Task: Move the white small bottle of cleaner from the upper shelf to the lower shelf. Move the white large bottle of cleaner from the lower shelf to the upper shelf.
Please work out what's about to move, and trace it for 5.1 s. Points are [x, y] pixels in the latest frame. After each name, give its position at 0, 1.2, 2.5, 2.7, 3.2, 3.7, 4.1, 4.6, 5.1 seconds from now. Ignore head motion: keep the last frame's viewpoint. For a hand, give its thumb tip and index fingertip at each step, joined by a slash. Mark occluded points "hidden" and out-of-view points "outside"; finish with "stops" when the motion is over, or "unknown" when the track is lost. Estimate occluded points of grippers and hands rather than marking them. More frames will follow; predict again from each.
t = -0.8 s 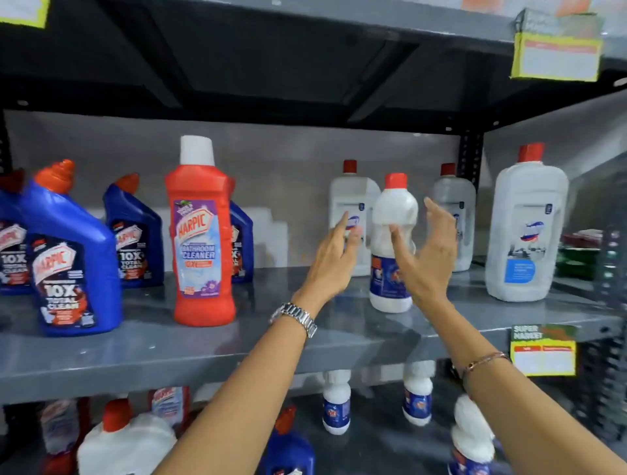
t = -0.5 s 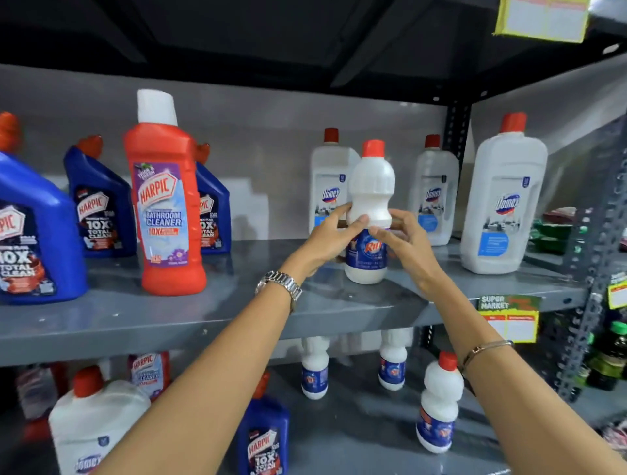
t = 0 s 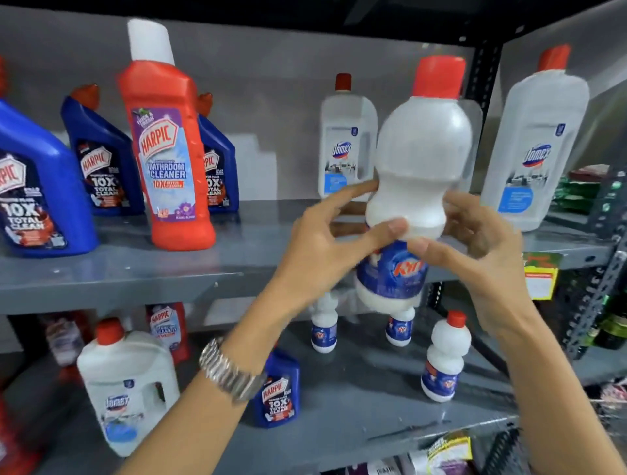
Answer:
small white bottle with red cap: [411, 191] [362, 360] stops
large white Domex bottle: [127, 389] [127, 389] [130, 389] [128, 395] [141, 402] [253, 146] [376, 139] [390, 151] [381, 151]
left hand: [406, 224]/[390, 181] [359, 378]/[348, 353] [121, 390]/[91, 360] [117, 401]/[86, 368] [122, 429]/[69, 370] [243, 68]/[179, 29] [388, 92]/[347, 70] [401, 115]/[352, 90] [258, 92]/[247, 62]
right hand: [416, 248]/[431, 194] [365, 385]/[368, 354] [146, 388]/[164, 354] [149, 394]/[163, 358] [165, 402]/[186, 350] [303, 88]/[314, 53] [409, 98]/[411, 74] [420, 122]/[426, 104] [381, 86]/[394, 62]

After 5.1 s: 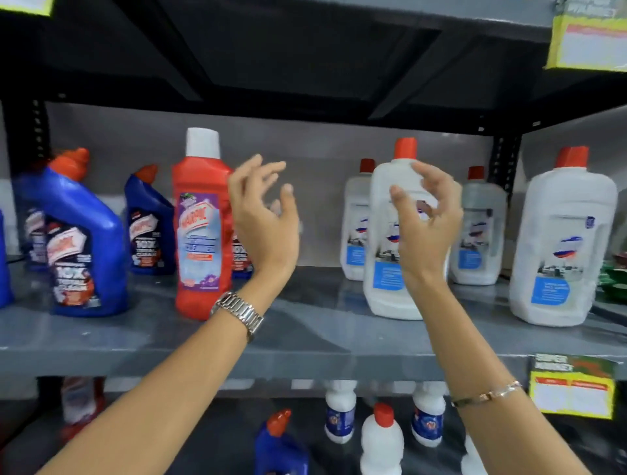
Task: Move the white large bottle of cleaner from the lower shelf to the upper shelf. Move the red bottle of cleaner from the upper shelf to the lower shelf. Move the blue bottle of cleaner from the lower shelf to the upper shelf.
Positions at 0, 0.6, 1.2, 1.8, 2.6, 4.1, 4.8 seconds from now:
red Harpic bathroom cleaner bottle: [203, 227] [191, 229] outside outside [113, 465] outside outside
blue Harpic toilet cleaner bottle: [281, 455] [281, 455] [281, 455] [281, 455] [281, 455] outside [174, 320]
left hand: [288, 185]/[281, 163] [186, 227]/[184, 217] outside outside outside/[100, 457] outside/[259, 459] [131, 308]/[138, 271]
right hand: [399, 185]/[412, 165] [208, 234]/[227, 216] [10, 311]/[57, 263] outside outside/[143, 453] outside/[303, 461] [172, 334]/[208, 291]

